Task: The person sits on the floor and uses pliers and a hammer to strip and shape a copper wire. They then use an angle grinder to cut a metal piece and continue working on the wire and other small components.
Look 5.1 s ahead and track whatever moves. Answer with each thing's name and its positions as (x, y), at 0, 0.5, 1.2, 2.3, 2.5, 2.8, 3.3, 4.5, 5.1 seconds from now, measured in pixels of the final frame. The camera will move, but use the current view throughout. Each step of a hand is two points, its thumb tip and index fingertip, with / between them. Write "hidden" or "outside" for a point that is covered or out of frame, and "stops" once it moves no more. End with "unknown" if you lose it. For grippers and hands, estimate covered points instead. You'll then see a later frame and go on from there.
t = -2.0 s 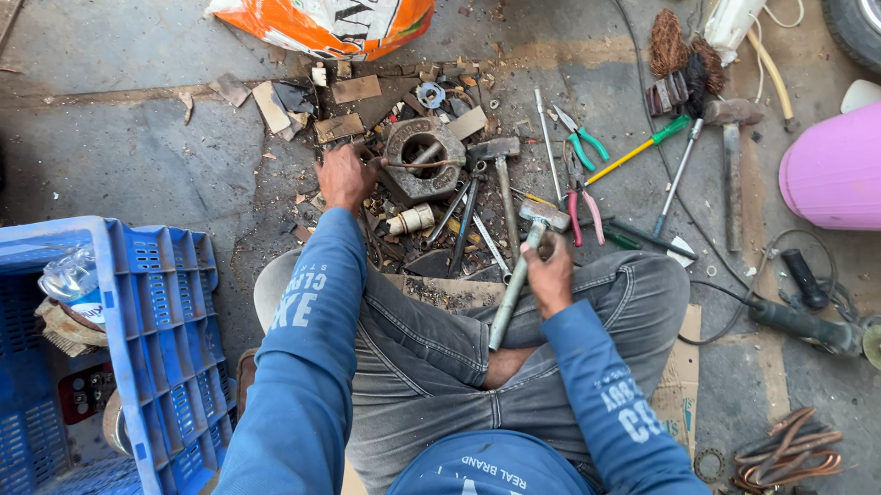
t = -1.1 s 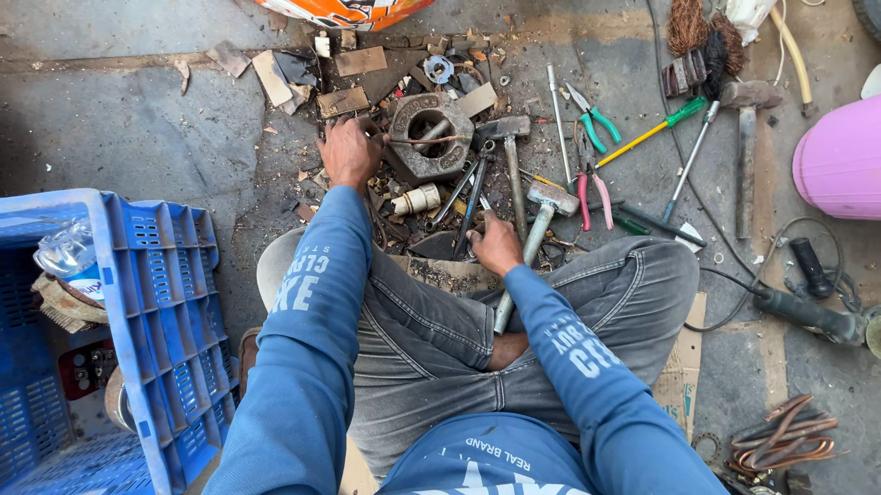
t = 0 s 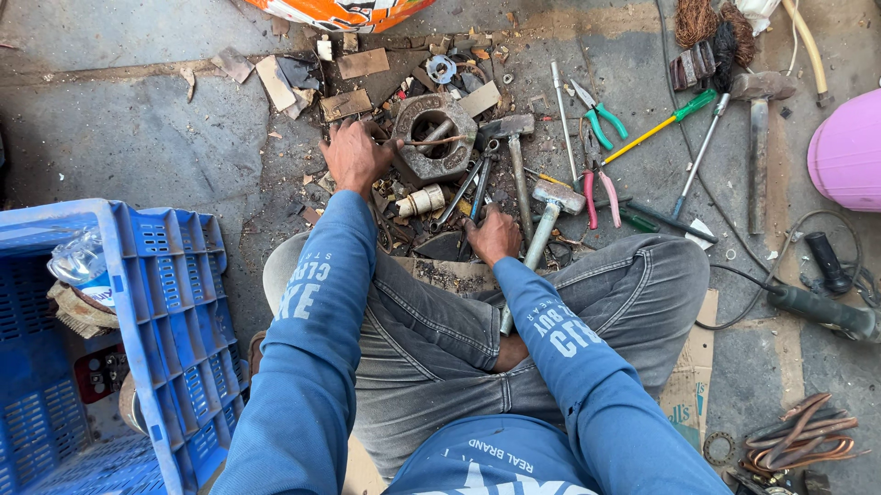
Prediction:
hammer with pale metal handle: (540, 241) (540, 241) (540, 241) (549, 201) (551, 180) (566, 142) (564, 151) stops
bent copper wire: (406, 143) (405, 142) (413, 141) (425, 140) stops
right hand: (458, 216)/(480, 211) (463, 215)/(480, 211) (470, 223)/(498, 200) (541, 192)/(574, 154) (548, 167)/(580, 132) (556, 139)/(567, 119) (517, 201)/(523, 174) (792, 435)/(831, 442) (841, 309)/(828, 326)

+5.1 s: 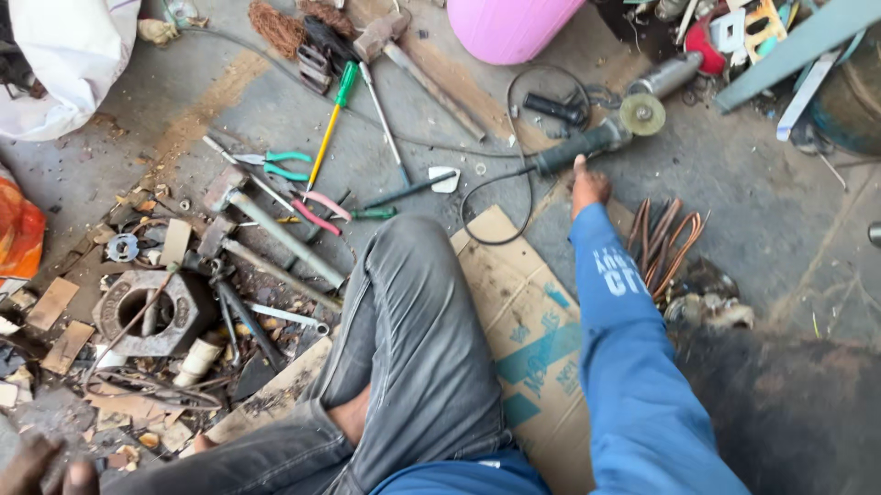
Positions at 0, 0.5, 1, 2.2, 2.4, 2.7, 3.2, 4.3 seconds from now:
angle grinder: (597, 139) (601, 140) (514, 78) hidden hidden (229, 254) (255, 252) (229, 249)
bent copper wire: (116, 341) (116, 341) (116, 341) (116, 341) (116, 341) (116, 341) (107, 336) (126, 325)
left hand: (67, 424)/(43, 420) (218, 479)/(205, 469) (209, 416)/(194, 396) unknown
right hand: (566, 148)/(581, 162) (566, 116)/(582, 133) (469, 109)/(488, 72) unknown

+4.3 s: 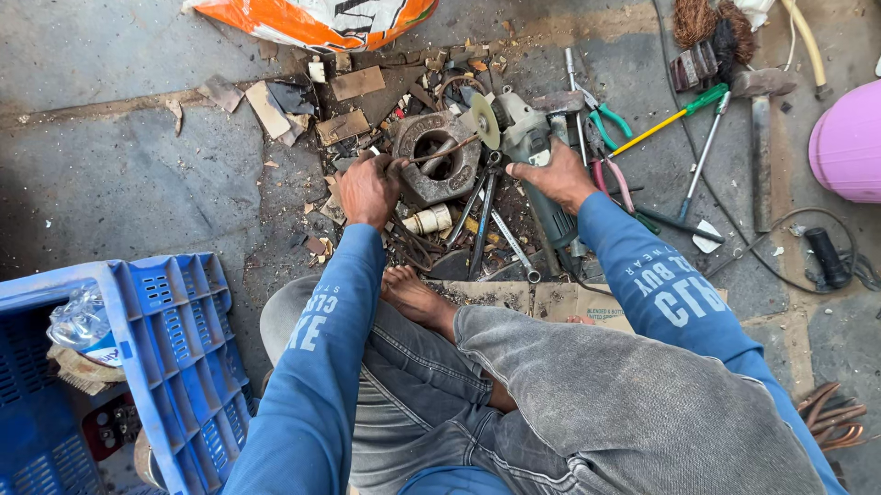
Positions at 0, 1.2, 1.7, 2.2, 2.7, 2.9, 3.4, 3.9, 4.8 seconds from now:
angle grinder: (541, 168) (535, 171) (537, 170) (539, 170) (539, 168) (538, 169) (539, 166) (553, 159) (869, 263)
right hand: (500, 169)/(534, 132) (500, 170)/(528, 140) (500, 170)/(537, 136) (502, 171)/(536, 139) (502, 173)/(532, 145) (504, 173)/(533, 146) (508, 171)/(528, 148) (525, 162)/(543, 142) (834, 230)/(823, 224)

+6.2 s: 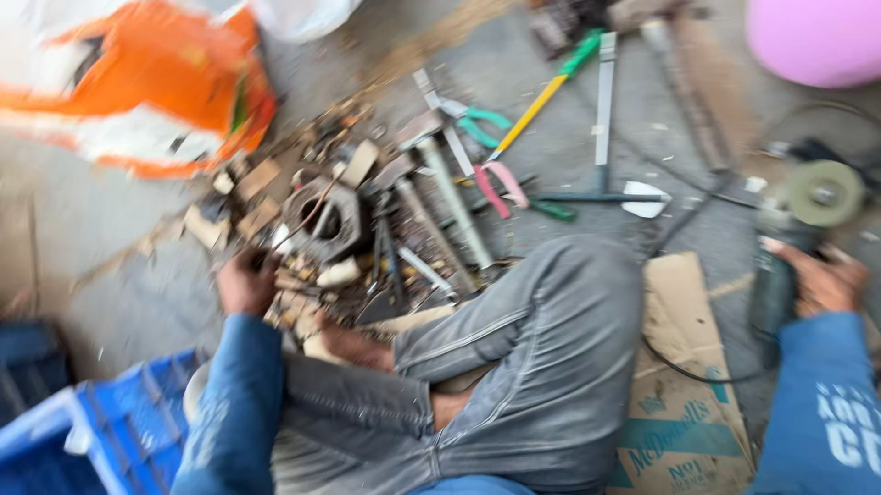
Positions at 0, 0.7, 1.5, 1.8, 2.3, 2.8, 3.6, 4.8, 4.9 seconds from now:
angle grinder: (787, 258) (769, 264) stops
left hand: (277, 249)/(269, 247) (279, 232)/(276, 241) (286, 232)/(279, 240) (286, 232)/(279, 240) (286, 232)/(278, 239) (286, 232)/(280, 240) (275, 230)/(271, 237) (268, 228)/(264, 230) (269, 229)/(266, 228)
right hand: (766, 243)/(788, 230) (403, 200)/(390, 174) (369, 181)/(342, 179) (364, 183)/(353, 177) (369, 187)/(358, 175) (363, 178)/(356, 174) (304, 202)/(311, 190) (309, 217)/(312, 197) (301, 223)/(305, 204)

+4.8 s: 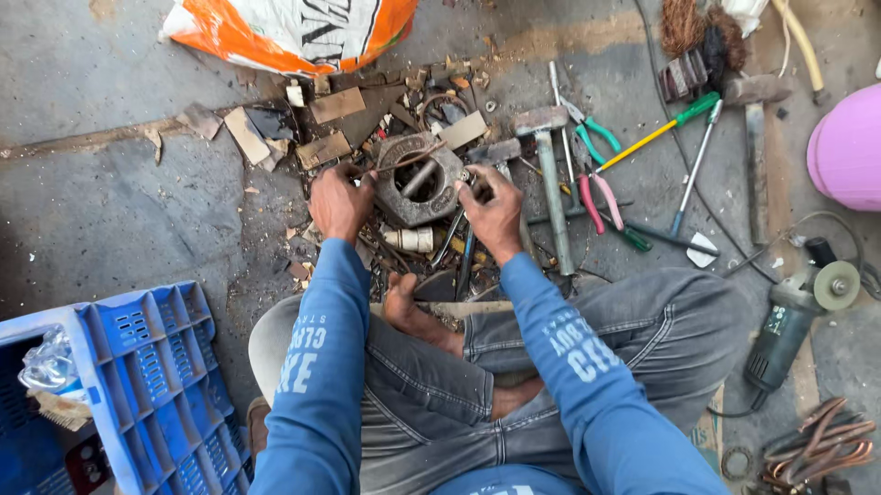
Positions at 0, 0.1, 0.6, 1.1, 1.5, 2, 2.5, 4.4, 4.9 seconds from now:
bent copper wire: (388, 168) (387, 167) (393, 165) (394, 163) (392, 167) (383, 170) (379, 168) (526, 245) outside
small round metal fitting: (467, 177) (465, 179) (482, 192) (550, 211) (548, 217) (445, 211) hidden hidden hidden
left hand: (376, 169)/(361, 169) (375, 170)/(364, 168) (382, 175)/(371, 155) (388, 181)/(373, 158) (384, 183)/(366, 158) (378, 178)/(358, 163) (364, 180)/(355, 172) (465, 262)/(434, 181) unknown
right hand: (451, 175)/(459, 155) (452, 179)/(462, 161) (480, 204)/(492, 191) (567, 225)/(551, 198) (552, 221)/(542, 203) (424, 197)/(439, 172) (466, 233)/(475, 212) (575, 239)/(552, 213) outside

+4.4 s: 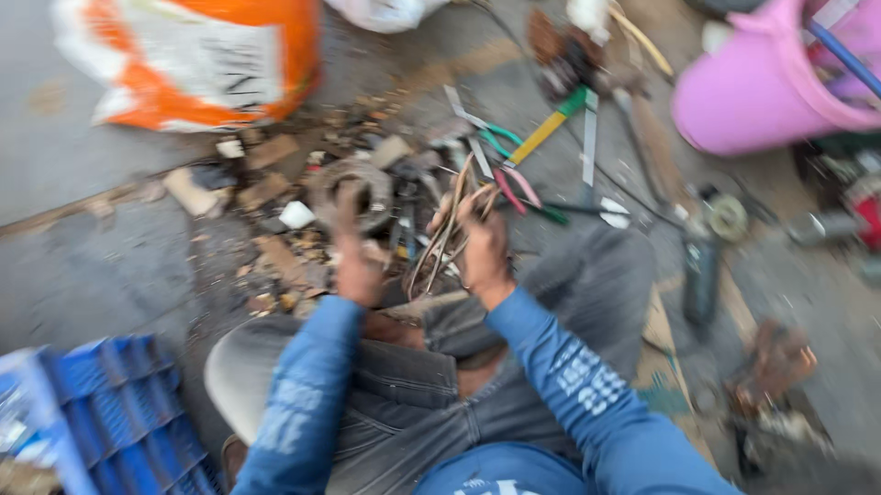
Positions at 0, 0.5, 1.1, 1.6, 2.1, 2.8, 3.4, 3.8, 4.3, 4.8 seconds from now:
bent copper wire: (452, 231) outside (818, 400) (772, 381) stops
small round metal fitting: hidden hidden hidden hidden (379, 209) (372, 205) (326, 190) (323, 207) (313, 212) (329, 198)
right hand: (472, 200)/(455, 189) outside outside/(863, 351) outside (600, 188)/(602, 168) (422, 241)/(422, 222) stops

